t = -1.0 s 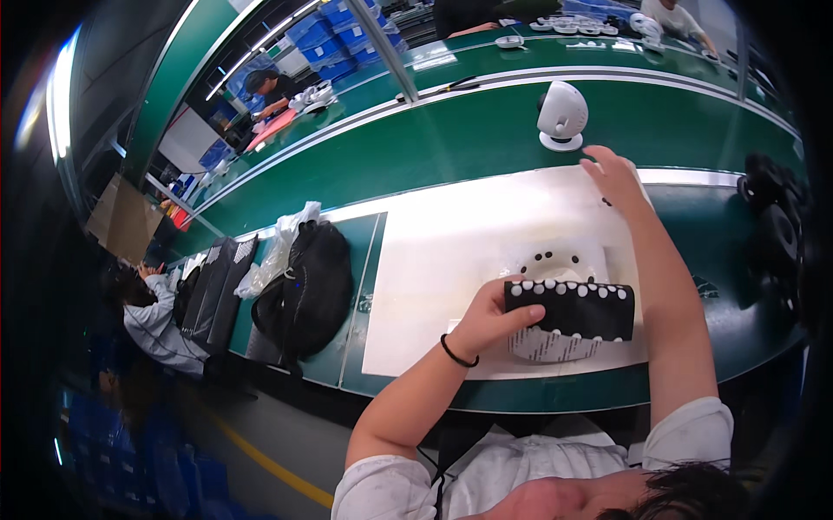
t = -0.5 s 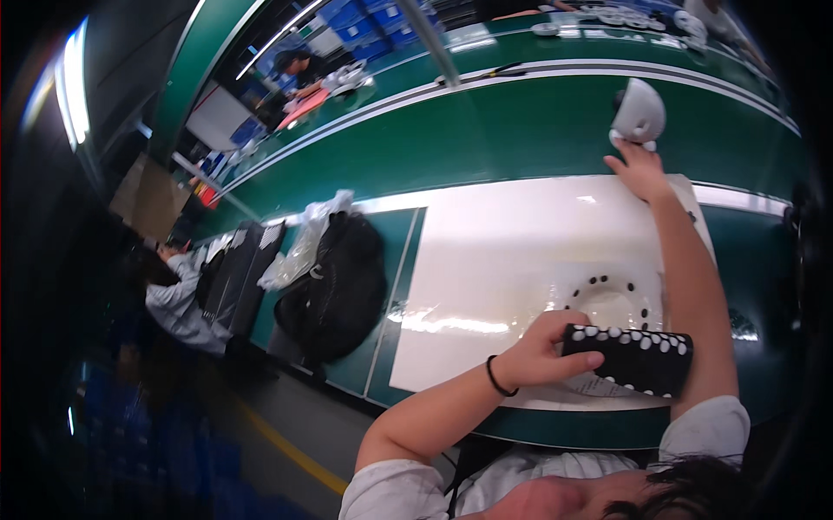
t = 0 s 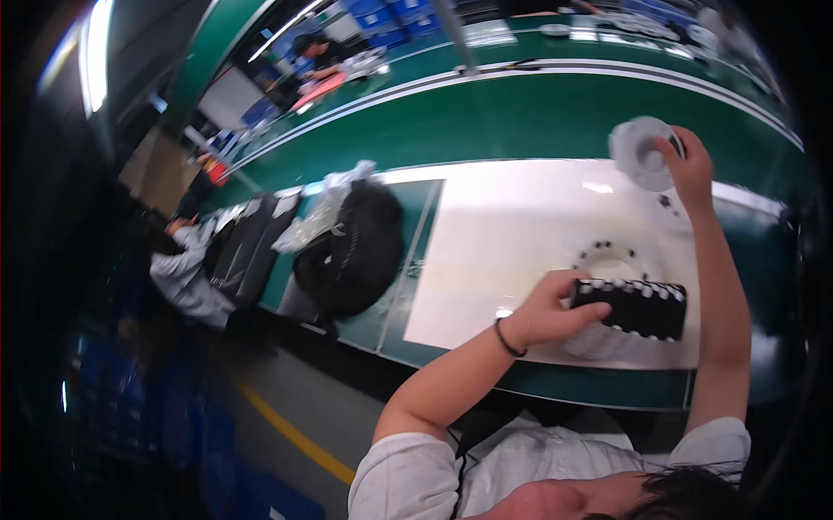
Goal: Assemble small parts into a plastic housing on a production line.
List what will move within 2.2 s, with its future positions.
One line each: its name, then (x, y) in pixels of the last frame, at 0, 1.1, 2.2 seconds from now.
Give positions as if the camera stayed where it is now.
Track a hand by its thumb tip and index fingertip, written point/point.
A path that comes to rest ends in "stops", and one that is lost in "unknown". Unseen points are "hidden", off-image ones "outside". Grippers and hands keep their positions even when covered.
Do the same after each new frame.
white plastic camera housing: (644, 152) (651, 262) (635, 260)
black adhesive pad sheet with white dots: (629, 309) (602, 340) (577, 348)
left hand: (605, 310)/(592, 303) (571, 349)/(562, 348) (562, 354)/(552, 344)
right hand: (659, 139)/(664, 133) (647, 231)/(648, 191) (623, 346)/(626, 329)

